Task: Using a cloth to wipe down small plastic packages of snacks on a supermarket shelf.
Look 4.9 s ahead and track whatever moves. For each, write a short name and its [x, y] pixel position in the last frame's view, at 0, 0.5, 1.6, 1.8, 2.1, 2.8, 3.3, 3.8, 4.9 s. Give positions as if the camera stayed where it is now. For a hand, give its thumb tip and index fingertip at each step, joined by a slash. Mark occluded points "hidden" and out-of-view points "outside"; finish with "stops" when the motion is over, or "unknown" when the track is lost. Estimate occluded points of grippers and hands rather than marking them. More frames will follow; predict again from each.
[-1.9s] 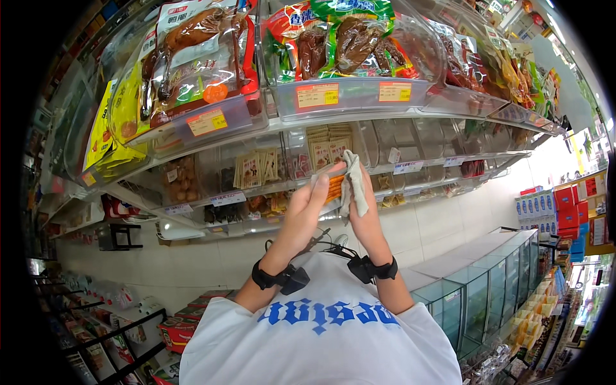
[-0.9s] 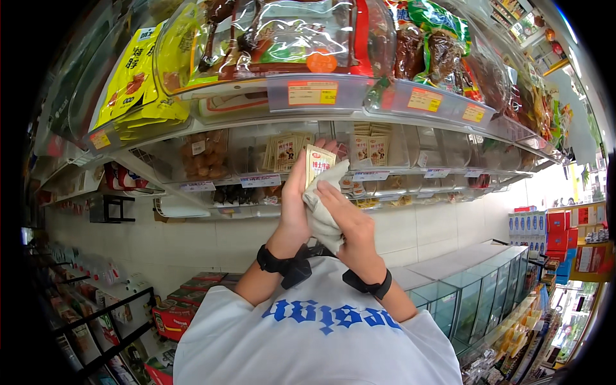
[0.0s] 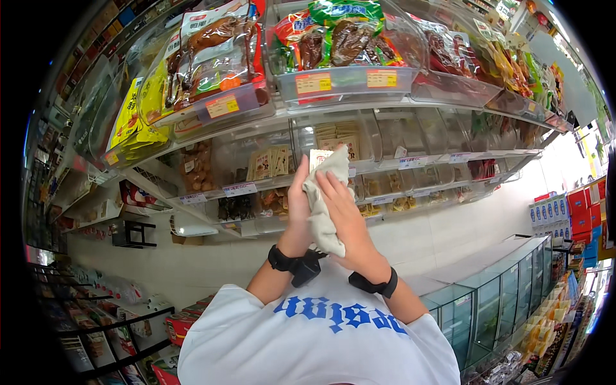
light grey cloth: [327, 200] [381, 187] [360, 202] [374, 188] [362, 190] [314, 183] [278, 178] [273, 163] hidden
bunch of cream snack packets: [320, 166] [364, 183] [349, 191] [351, 190] [328, 189] [298, 173] [254, 172] [254, 162] hidden
left hand: [300, 156]/[332, 147] [370, 187]/[376, 174] [346, 167]/[369, 178] [342, 177]/[350, 187] [321, 186]/[324, 186] [284, 182]/[281, 169] [248, 164]/[254, 165] [259, 168]/[256, 160] [339, 133]/[340, 130]
right hand: [317, 227]/[318, 180] [378, 191]/[383, 167] [355, 214]/[368, 174] [359, 200]/[371, 168] [351, 194]/[352, 176] [302, 195]/[307, 177] [279, 182]/[279, 168] [273, 171]/[275, 157] [339, 153]/[346, 143]

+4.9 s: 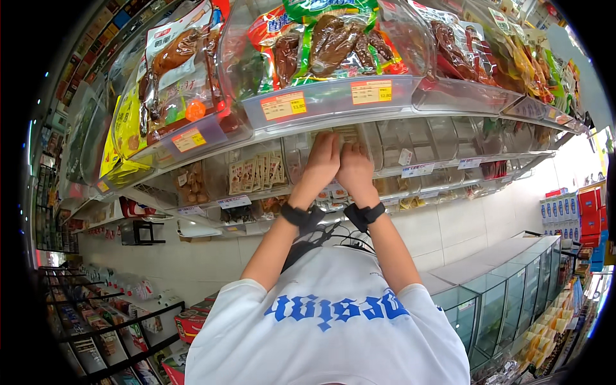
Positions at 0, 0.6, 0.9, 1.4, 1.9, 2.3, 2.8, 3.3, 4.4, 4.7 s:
light grey cloth: hidden hidden hidden [390, 159] [366, 182] [334, 195] [338, 205] [327, 237] [389, 222] [363, 247]
bunch of cream snack packets: hidden hidden hidden [355, 167] [341, 181] [319, 186] [304, 197] [335, 192] [388, 191] [377, 187]
left hand: [335, 140]/[337, 136] [336, 141]/[334, 137] [336, 140]/[333, 132] [346, 164]/[346, 162] [339, 191]/[337, 187] [307, 202]/[307, 197] [289, 205]/[292, 201] [310, 185]/[345, 190] [367, 200]/[387, 186] [358, 187]/[377, 175]
right hand: [338, 159]/[344, 148] [333, 157]/[339, 147] [336, 158]/[338, 141] [387, 162]/[397, 145] [355, 181]/[364, 160] [324, 191]/[334, 171] [328, 199]/[338, 181] [324, 233]/[327, 203] [374, 224]/[393, 184] [363, 246]/[366, 216]

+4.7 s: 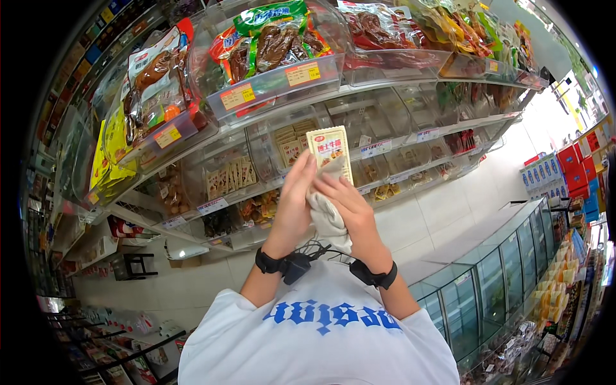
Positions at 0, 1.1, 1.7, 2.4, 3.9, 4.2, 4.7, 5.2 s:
light grey cloth: [328, 214] [379, 203] [407, 184] [391, 203] [370, 194] [327, 203] [283, 203] [258, 163]
bunch of cream snack packets: [330, 157] [356, 194] [362, 178] [362, 197] [335, 194] [288, 184] [251, 201] [219, 173]
left hand: [311, 157]/[329, 148] [356, 199]/[354, 193] [343, 188]/[342, 184] [357, 214]/[358, 197] [332, 204]/[331, 195] [279, 176]/[278, 166] [249, 194]/[248, 180] [216, 178]/[216, 170]
right hand: [328, 215]/[324, 183] [371, 189]/[375, 174] [442, 179]/[432, 154] [385, 197]/[398, 180] [367, 180]/[373, 170] [316, 188]/[317, 179] [277, 193]/[284, 178] [253, 171]/[256, 153]

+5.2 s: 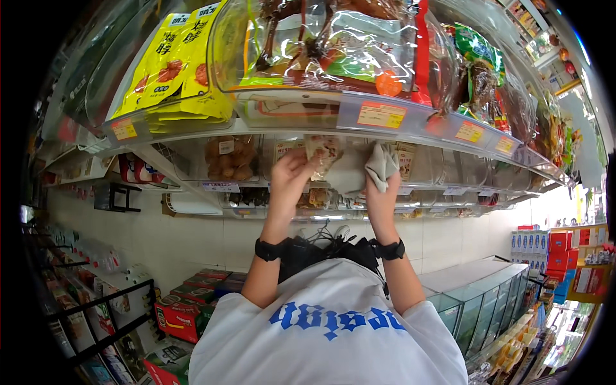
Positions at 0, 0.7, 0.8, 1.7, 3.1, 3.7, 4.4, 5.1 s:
light grey cloth: [375, 167] [341, 188] [363, 184] hidden [412, 207] [396, 200] [423, 211] [451, 232]
bunch of cream snack packets: hidden hidden hidden hidden [415, 189] [383, 208] [397, 204] [438, 227]
left hand: [317, 160]/[315, 149] [325, 161]/[319, 154] [325, 163]/[318, 153] [393, 164]/[395, 145] [397, 223]/[401, 210] [378, 226]/[375, 217] [393, 215]/[394, 209] [440, 203]/[442, 221]
right hand: [366, 172]/[377, 155] [344, 195]/[342, 169] [361, 191]/[365, 166] [393, 163]/[399, 149] [423, 195]/[420, 188] [408, 182]/[404, 182] [428, 207]/[419, 193] [439, 243]/[452, 223]

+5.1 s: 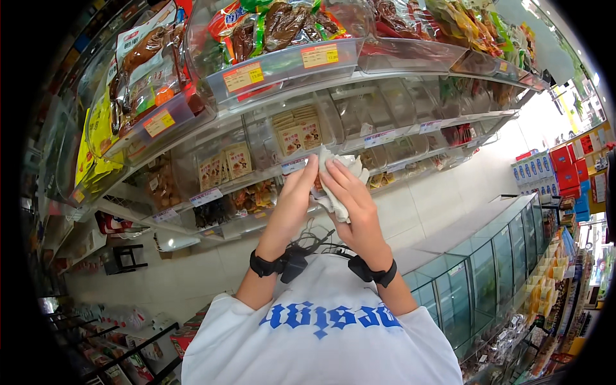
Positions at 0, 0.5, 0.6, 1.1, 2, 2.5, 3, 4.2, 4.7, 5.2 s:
light grey cloth: [340, 183] [387, 187] [392, 183] [329, 172] [280, 189] [269, 189] [251, 185] [237, 187] [286, 163] [298, 140]
bunch of cream snack packets: [321, 183] [357, 178] [372, 162] [319, 177] [249, 170] [249, 191] [233, 174] [240, 159] stops
left hand: [308, 157]/[332, 175] [343, 161]/[344, 160] [340, 161]/[344, 157] [312, 160]/[332, 153] [250, 179]/[255, 176] [249, 197]/[253, 203] [233, 190]/[235, 199] [239, 168]/[238, 164] [251, 168]/[249, 163] [282, 136]/[284, 126]
right hand: [337, 200]/[329, 171] [383, 178]/[379, 167] [381, 181]/[383, 165] [323, 191]/[326, 152] [282, 170]/[280, 174] [264, 160]/[262, 170] [243, 162]/[245, 171] [234, 183]/[237, 168] [280, 149]/[285, 146] [298, 141]/[294, 127]

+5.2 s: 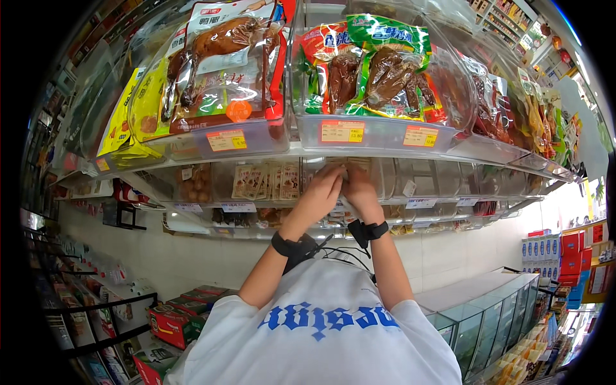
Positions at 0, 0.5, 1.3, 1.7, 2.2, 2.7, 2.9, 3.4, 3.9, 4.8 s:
light grey cloth: [346, 177] [379, 193] [359, 218] [337, 208] [347, 210] [312, 217] [332, 215] [383, 242] [428, 268] [430, 253]
bunch of cream snack packets: hidden [349, 182] [332, 214] [309, 206] [309, 194] [302, 211] [319, 214] [361, 252] [404, 261] [397, 238]
left hand: [338, 176]/[342, 166] [348, 189]/[344, 179] [336, 233]/[335, 232] [299, 219]/[303, 219] [295, 209]/[305, 214] [298, 197]/[322, 202] [314, 201]/[331, 208] [366, 227]/[364, 224] [406, 248]/[407, 234] [404, 227]/[400, 231]
right hand: [345, 179]/[345, 163] [382, 181]/[380, 167] [344, 206]/[346, 198] [325, 202]/[332, 188] [362, 198]/[345, 184] [315, 220]/[322, 192] [318, 221]/[336, 188] [375, 240]/[379, 227] [419, 260]/[417, 253] [430, 247]/[428, 236]

